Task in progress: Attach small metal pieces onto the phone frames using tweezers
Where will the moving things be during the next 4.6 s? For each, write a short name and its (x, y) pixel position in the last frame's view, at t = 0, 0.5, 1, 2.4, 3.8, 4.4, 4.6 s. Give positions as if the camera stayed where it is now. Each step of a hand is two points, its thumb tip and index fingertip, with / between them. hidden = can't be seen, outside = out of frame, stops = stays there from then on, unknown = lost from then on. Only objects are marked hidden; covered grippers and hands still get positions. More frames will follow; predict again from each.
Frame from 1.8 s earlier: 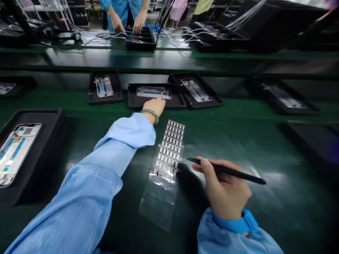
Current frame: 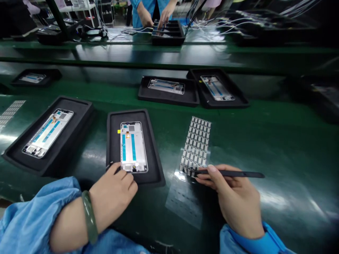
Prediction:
black tweezers: (229, 174) (226, 169) (222, 168) (225, 180) (156, 142) (156, 144) (161, 140)
black tray with phone frame: (133, 148) (143, 177) stops
small metal piece: hidden hidden hidden (195, 187) (135, 148) stops
left hand: (128, 185)/(132, 188) (133, 147)/(133, 144) (133, 142)/(134, 145) (186, 215)/(189, 196) (131, 164)/(131, 155) (131, 162)/(136, 153) (132, 162)/(136, 152)
right hand: (208, 166)/(211, 166) (202, 162)/(207, 161) (199, 161)/(205, 161) (209, 173)/(214, 178) (141, 141)/(148, 143) (140, 144)/(146, 144) (145, 138)/(151, 136)

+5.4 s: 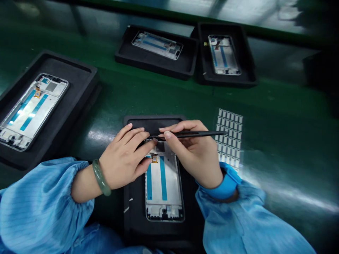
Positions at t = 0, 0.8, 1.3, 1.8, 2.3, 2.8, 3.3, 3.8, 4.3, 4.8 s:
black tweezers: (188, 134) (188, 136) (186, 137) (187, 141) (188, 141) (188, 140) (189, 144) (189, 145) (192, 146) (199, 145)
right hand: (166, 134)/(173, 131) (164, 136)/(171, 133) (163, 136)/(170, 131) (165, 138)/(169, 136) (165, 138)/(169, 136) (164, 138)/(168, 133) (163, 142)/(168, 136) (162, 142)/(166, 136) (164, 142)/(167, 138) (167, 141)/(174, 136)

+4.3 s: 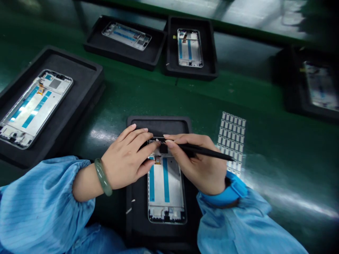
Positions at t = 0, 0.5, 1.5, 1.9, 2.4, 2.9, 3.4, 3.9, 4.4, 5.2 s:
black tweezers: (197, 150) (205, 149) (194, 142) (190, 140) (195, 142) (195, 145) (195, 144) (195, 147) (192, 143) (198, 143)
right hand: (167, 144)/(172, 140) (171, 143)/(180, 139) (169, 140)/(174, 136) (166, 140)/(172, 133) (170, 140)/(175, 136) (168, 143)/(174, 138) (168, 142)/(172, 137) (167, 144)/(172, 140) (166, 141)/(171, 136) (171, 139)/(174, 137)

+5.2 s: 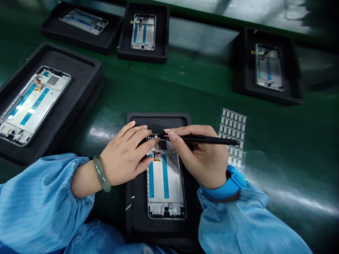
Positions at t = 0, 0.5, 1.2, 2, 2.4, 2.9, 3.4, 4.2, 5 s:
black tweezers: (198, 139) (206, 140) (188, 140) (188, 145) (193, 136) (192, 133) (193, 136) (193, 137) (252, 131)
right hand: (171, 135)/(174, 133) (173, 137)/(179, 132) (167, 134)/(166, 134) (163, 139)/(166, 137) (167, 135)/(170, 130) (168, 131)/(174, 128) (169, 132)/(173, 129) (167, 133)/(170, 132) (232, 132)/(226, 137)

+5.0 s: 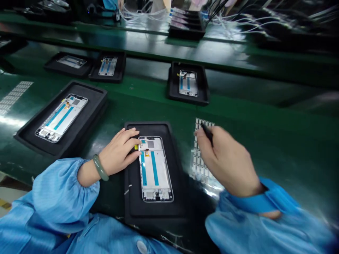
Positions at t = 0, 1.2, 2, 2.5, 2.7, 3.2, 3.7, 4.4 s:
black tweezers: (207, 131) (272, 94) (237, 96) (216, 167) (205, 191) (282, 217) (254, 194) (264, 202)
black tray with phone frame: (155, 170) (255, 89) (262, 98) stops
black tray with phone frame: (108, 66) hidden (144, 118) (148, 165) (151, 179) stops
black tray with phone frame: (188, 83) (188, 83) (199, 91) (171, 142) (163, 156) (158, 169) stops
right hand: (195, 133)/(195, 138) (255, 94)/(255, 102) (221, 104)/(225, 109) (198, 164)/(202, 166) (190, 183)/(193, 185) (260, 204)/(235, 202) (234, 182)/(232, 182) (242, 187)/(244, 189)

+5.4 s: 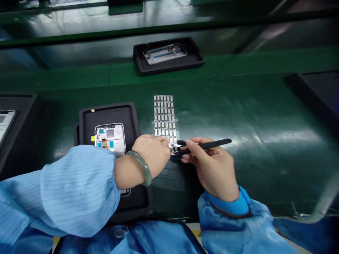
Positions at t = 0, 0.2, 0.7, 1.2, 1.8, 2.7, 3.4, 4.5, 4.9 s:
black tweezers: (202, 147) (203, 145) (204, 136) (145, 133) (118, 114) (119, 116) (118, 113) (119, 123) (119, 123)
clear sheet of small metal pieces: (165, 127) (164, 125) (166, 113) stops
small metal piece: (175, 150) (177, 149) (170, 144) (111, 150) (98, 131) (100, 133) stops
left hand: (168, 153)/(167, 152) (168, 152)/(172, 144) (170, 147)/(163, 154) (114, 155)/(113, 155) (103, 149)/(101, 142) (104, 150)/(107, 139) (107, 149)/(106, 138) stops
right hand: (187, 141)/(190, 139) (189, 139)/(192, 138) (189, 131)/(193, 129) (125, 136)/(129, 133) (101, 120)/(108, 119) (104, 125)/(107, 121) (104, 121)/(105, 117) (105, 132)/(100, 125) (106, 131)/(101, 125)

